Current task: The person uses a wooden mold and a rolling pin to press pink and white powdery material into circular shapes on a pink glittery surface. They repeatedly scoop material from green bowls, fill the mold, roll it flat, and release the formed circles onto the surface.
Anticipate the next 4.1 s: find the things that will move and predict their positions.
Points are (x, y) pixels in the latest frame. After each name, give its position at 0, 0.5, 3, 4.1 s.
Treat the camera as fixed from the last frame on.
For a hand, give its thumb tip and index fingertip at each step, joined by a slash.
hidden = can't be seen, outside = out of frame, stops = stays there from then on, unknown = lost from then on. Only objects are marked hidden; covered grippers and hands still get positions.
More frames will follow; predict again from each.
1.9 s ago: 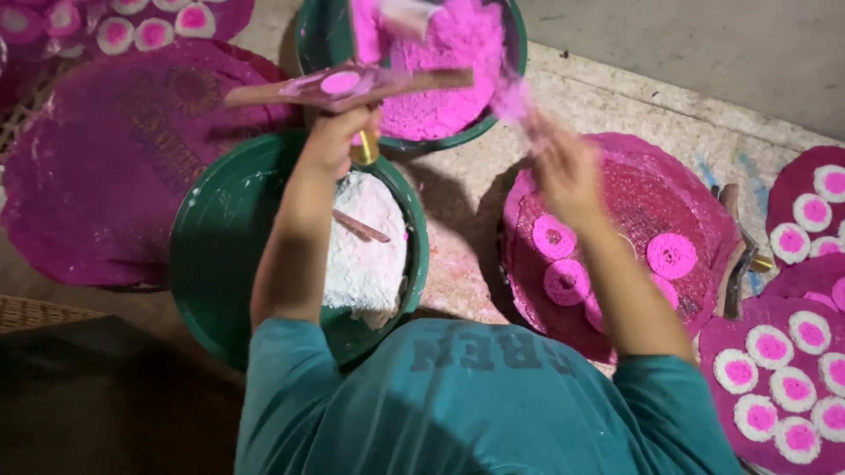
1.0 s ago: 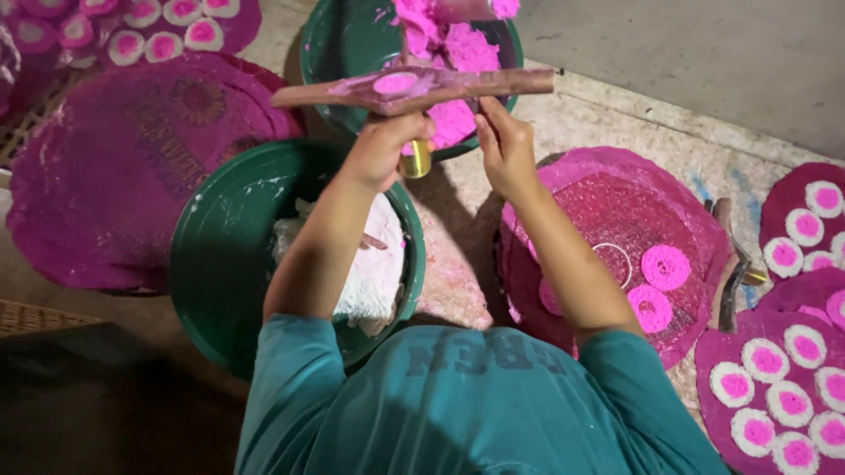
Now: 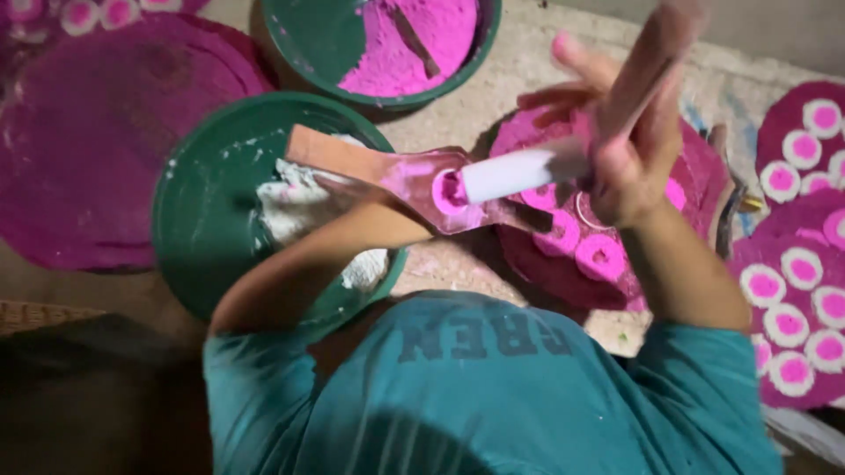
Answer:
wooden press mold with brass tube, pink-stained: (456, 189) (599, 189) (654, 178) (838, 183)
thin white ring: (594, 211) (594, 211) (594, 211) (592, 145)
left hand: (464, 226)/(472, 179) (602, 223)/(618, 180) (568, 115)/(608, 122) (590, 165)/(602, 102)
right hand: (595, 135)/(622, 46) (658, 229)/(651, 153) (697, 199)/(695, 240) outside/(804, 233)

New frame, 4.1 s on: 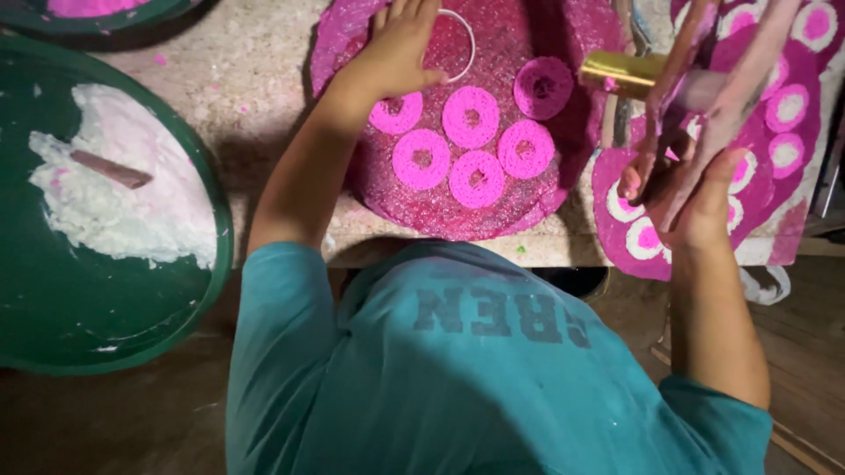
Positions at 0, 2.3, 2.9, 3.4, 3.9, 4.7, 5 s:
wooden press mold with brass tube, pink-stained: (693, 90) outside (725, 92) (685, 165) (409, 393) outside outside
thin white ring: (445, 46) (430, 68) (459, 29) (503, 57) stops
left hand: (442, 77)/outside (439, 21)/outside (446, 78)/outside (546, 171)/(654, 101) (472, 356)/(506, 305) outside outside
right hand: (757, 156)/(658, 151) outside/(614, 48) (747, 159)/(677, 145) (644, 260)/(630, 243) (518, 403)/(506, 332) unknown

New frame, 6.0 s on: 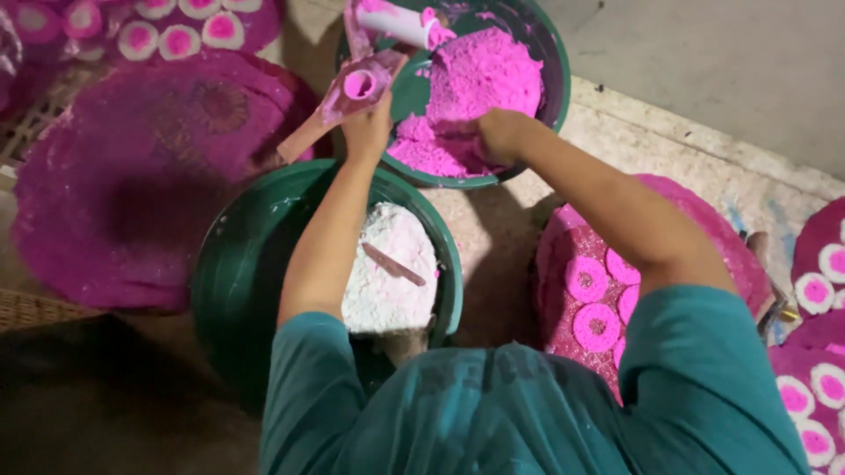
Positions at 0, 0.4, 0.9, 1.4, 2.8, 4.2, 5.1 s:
wooden press mold with brass tube, pink-stained: (359, 86) (404, 135) (434, 144) (424, 119) (462, 193) (363, 85) (592, 332)
wooden spatula for pink dough: (456, 132) (547, 142) (684, 177) (515, 201) (638, 240) (528, 161) (537, 154)
left hand: (388, 89)/(377, 72) (434, 133)/(421, 101) (451, 169)/(452, 148) (457, 122)/(444, 82) (482, 198)/(480, 174) (396, 100)/(396, 96) (587, 335)/(602, 316)
right hand: (471, 146)/(454, 127) (586, 154)/(564, 143) (573, 197)/(545, 168) (530, 217)/(525, 181) (545, 231)/(545, 218) (517, 141)/(507, 117) (650, 377)/(675, 360)

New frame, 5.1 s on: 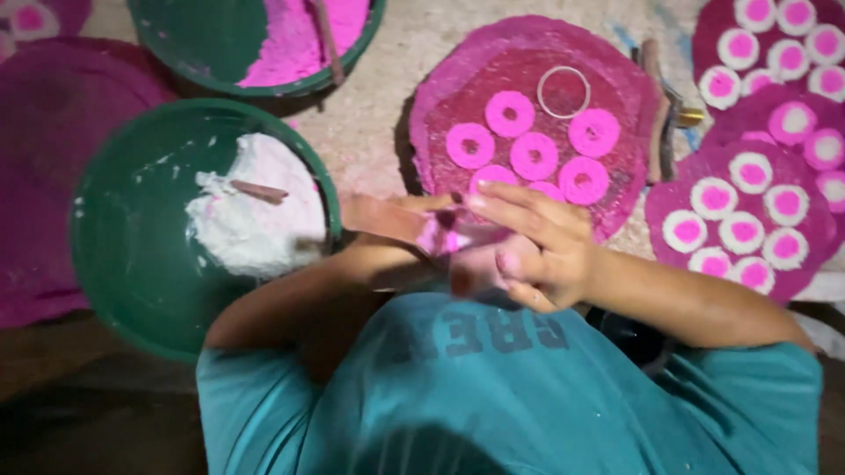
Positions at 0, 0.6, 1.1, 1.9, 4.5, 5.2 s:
wooden press mold with brass tube, pink-stained: (449, 240) (671, 211) (710, 187) (649, 163) (679, 62) outside
thin white ring: (564, 92) (564, 92) (564, 92) (498, 142) (491, 129) (402, 199)
round pink glittery mesh tray: (531, 132) (543, 145) (527, 145) (527, 135) stops
left hand: (463, 241)/(475, 215) (505, 105)/(517, 77) (420, 159)/(416, 143) (490, 183)/(502, 157) (499, 157)/(475, 88) (416, 234)/(376, 174)
right hand: (500, 269)/(494, 250) (656, 294)/(632, 231) (663, 274)/(651, 225) (622, 249)/(611, 200) (740, 89)/(674, 99) outside

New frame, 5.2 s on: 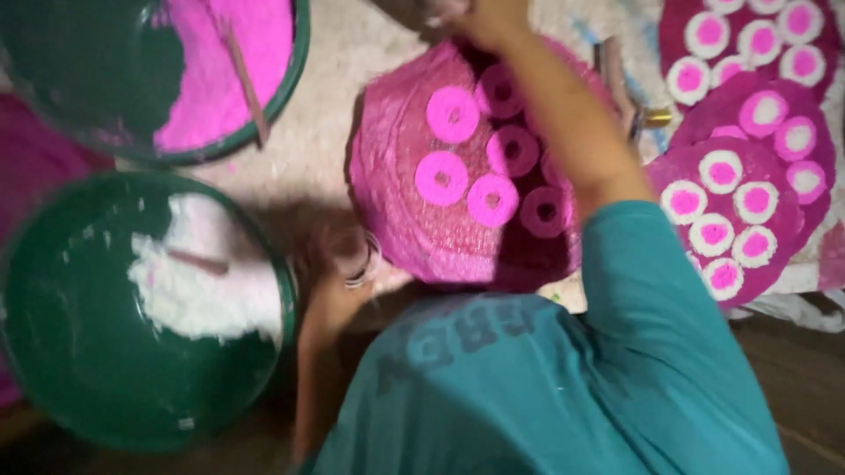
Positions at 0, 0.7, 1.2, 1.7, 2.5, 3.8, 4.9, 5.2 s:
wooden press mold with brass tube, pink-stained: (433, 13) (400, 25) stops
wooden press mold with brass tube, white-stained: (621, 99) (622, 111) (674, 103) (468, 152) (400, 170) (179, 401) (99, 415) (91, 465)
wooden spatula for white dough: (198, 261) (198, 261) (198, 261) (198, 261) (198, 261) (192, 272) (128, 329) (159, 269)
thin white ring: (354, 257) (348, 270) hidden hidden (361, 290) stops
left hand: (377, 281)/(327, 227) (371, 273)/(328, 230) (428, 197)/(412, 145) (383, 85)/(392, 106) (359, 132)/(350, 112) (223, 397)/(243, 386) (156, 402)/(135, 388) (105, 435)/(69, 445)
right hand: (430, 20)/outside (627, 114)/(649, 100) (695, 120)/(683, 131) (518, 152)/(528, 185) (449, 185)/(444, 184) (177, 291)/(117, 315) (196, 286)/(125, 298) (173, 250)/(162, 236)

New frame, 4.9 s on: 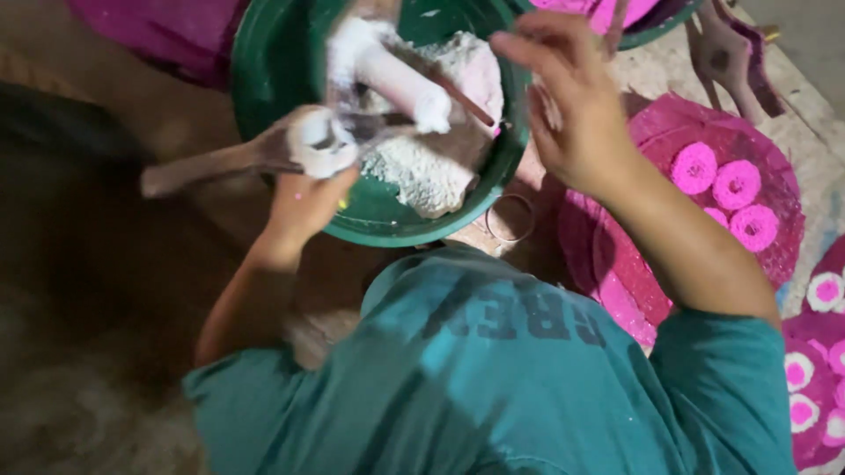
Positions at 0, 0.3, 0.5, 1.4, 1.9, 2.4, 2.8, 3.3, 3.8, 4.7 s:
wooden press mold with brass tube, white-stained: (317, 142) (280, 172) (273, 186) (317, 168) (377, 160) (357, 121) (346, 95) (359, 86) (385, 143) (375, 142)
wooden spatula for white dough: (462, 100) (412, 81) (394, 99) (482, 196) (531, 195) (412, 133) (418, 125) (432, 150) (414, 161) (438, 153)
left hand: (352, 171)/(345, 148) (301, 160)/(281, 143) (298, 161)/(272, 145) (308, 130)/(287, 103) (414, 187)/(425, 143) (399, 131)/(386, 97) (370, 67)/(316, 16) (381, 75)/(356, 16) (407, 142)/(418, 94) (395, 156)/(390, 105)
right hand: (534, 116)/(505, 77) (428, 78)/(431, 61) (447, 112)/(430, 103) (523, 213)/(501, 197) (444, 204)/(446, 179) (469, 187)/(429, 131) (463, 175)/(439, 126) (465, 171)/(451, 135) (453, 170)/(450, 149) (512, 176)/(504, 158)

